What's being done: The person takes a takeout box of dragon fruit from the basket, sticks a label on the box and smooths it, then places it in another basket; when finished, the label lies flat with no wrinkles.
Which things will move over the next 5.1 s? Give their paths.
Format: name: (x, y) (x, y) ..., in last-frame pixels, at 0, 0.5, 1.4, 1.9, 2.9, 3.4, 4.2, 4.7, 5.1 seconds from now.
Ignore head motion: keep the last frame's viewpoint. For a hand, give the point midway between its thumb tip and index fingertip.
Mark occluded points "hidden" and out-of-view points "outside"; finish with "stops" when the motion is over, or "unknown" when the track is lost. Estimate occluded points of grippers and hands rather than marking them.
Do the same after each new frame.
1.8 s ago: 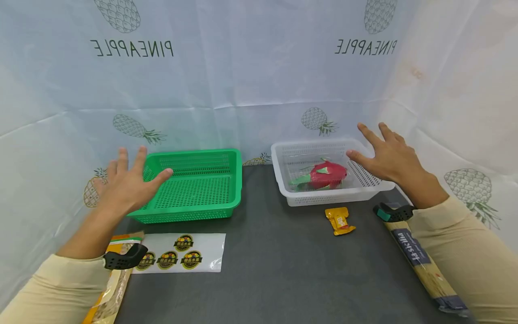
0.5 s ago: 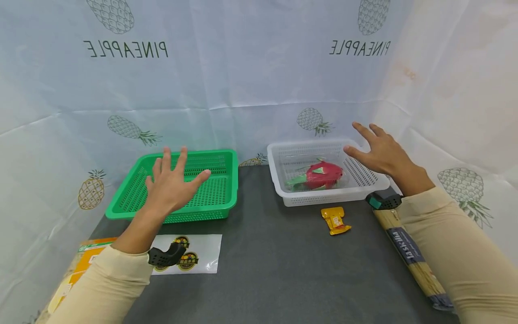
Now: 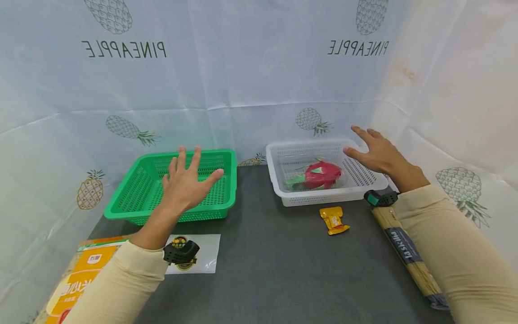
left hand: (207, 157) (233, 159) unknown
right hand: (351, 137) (352, 141) (350, 142) (349, 144) (343, 148) (339, 153) (330, 160) (327, 159) (331, 154)

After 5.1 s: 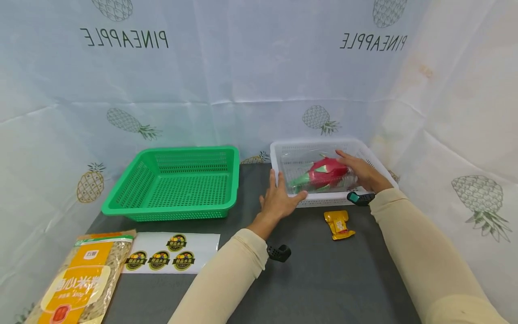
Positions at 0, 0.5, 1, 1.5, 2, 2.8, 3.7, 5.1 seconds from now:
clear plastic takeout box of dragon fruit: (319, 170) (318, 170) (319, 169) (324, 169) (331, 166) (335, 161) (329, 164) (309, 183)
right hand: (339, 155) (341, 151) (342, 152) (351, 152) (360, 148) (367, 141) (360, 142) (345, 167)

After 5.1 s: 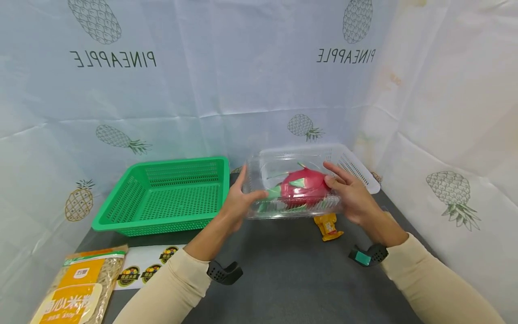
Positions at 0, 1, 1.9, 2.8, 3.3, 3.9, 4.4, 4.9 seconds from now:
clear plastic takeout box of dragon fruit: (293, 185) (285, 212) (277, 239) (272, 255) (268, 260) stops
left hand: (255, 177) (244, 205) (235, 235) (231, 252) (227, 258) stops
right hand: (327, 169) (324, 196) (313, 224) (308, 239) (302, 244) (300, 247) (308, 239) (312, 229)

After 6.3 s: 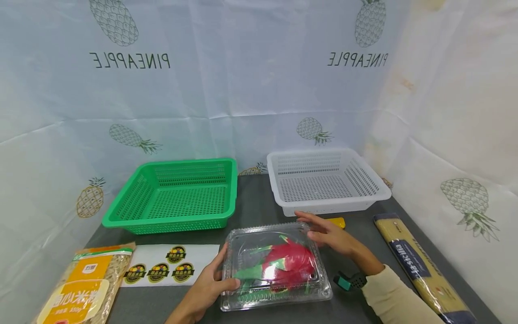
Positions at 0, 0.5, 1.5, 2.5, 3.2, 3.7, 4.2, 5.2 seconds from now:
left hand: (231, 261) (232, 261) (232, 259) (218, 241) (199, 234) (184, 231) (168, 231) (163, 237)
right hand: (303, 226) (297, 227) (294, 232) stops

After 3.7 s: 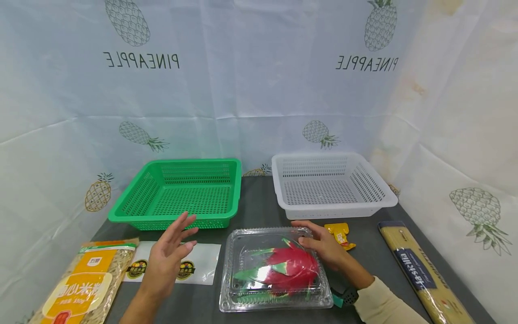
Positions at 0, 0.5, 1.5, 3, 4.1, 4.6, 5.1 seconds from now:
left hand: (186, 229) (170, 228) (165, 234) (174, 248) (176, 253) (171, 248) (166, 245)

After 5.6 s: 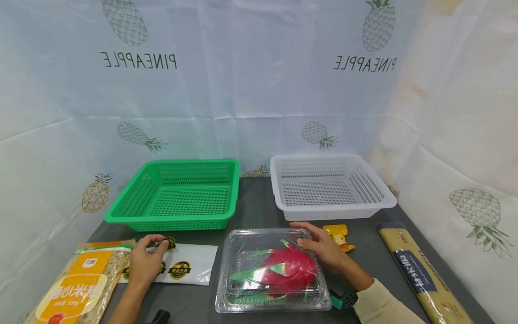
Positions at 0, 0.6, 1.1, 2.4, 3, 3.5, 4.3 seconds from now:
round black and gold label sticker: (167, 243) (175, 237) (190, 234) (239, 238) (259, 248) (269, 252) (270, 255)
left hand: (162, 242) (170, 232) (188, 227) (242, 237) (262, 248) (272, 252) (274, 256)

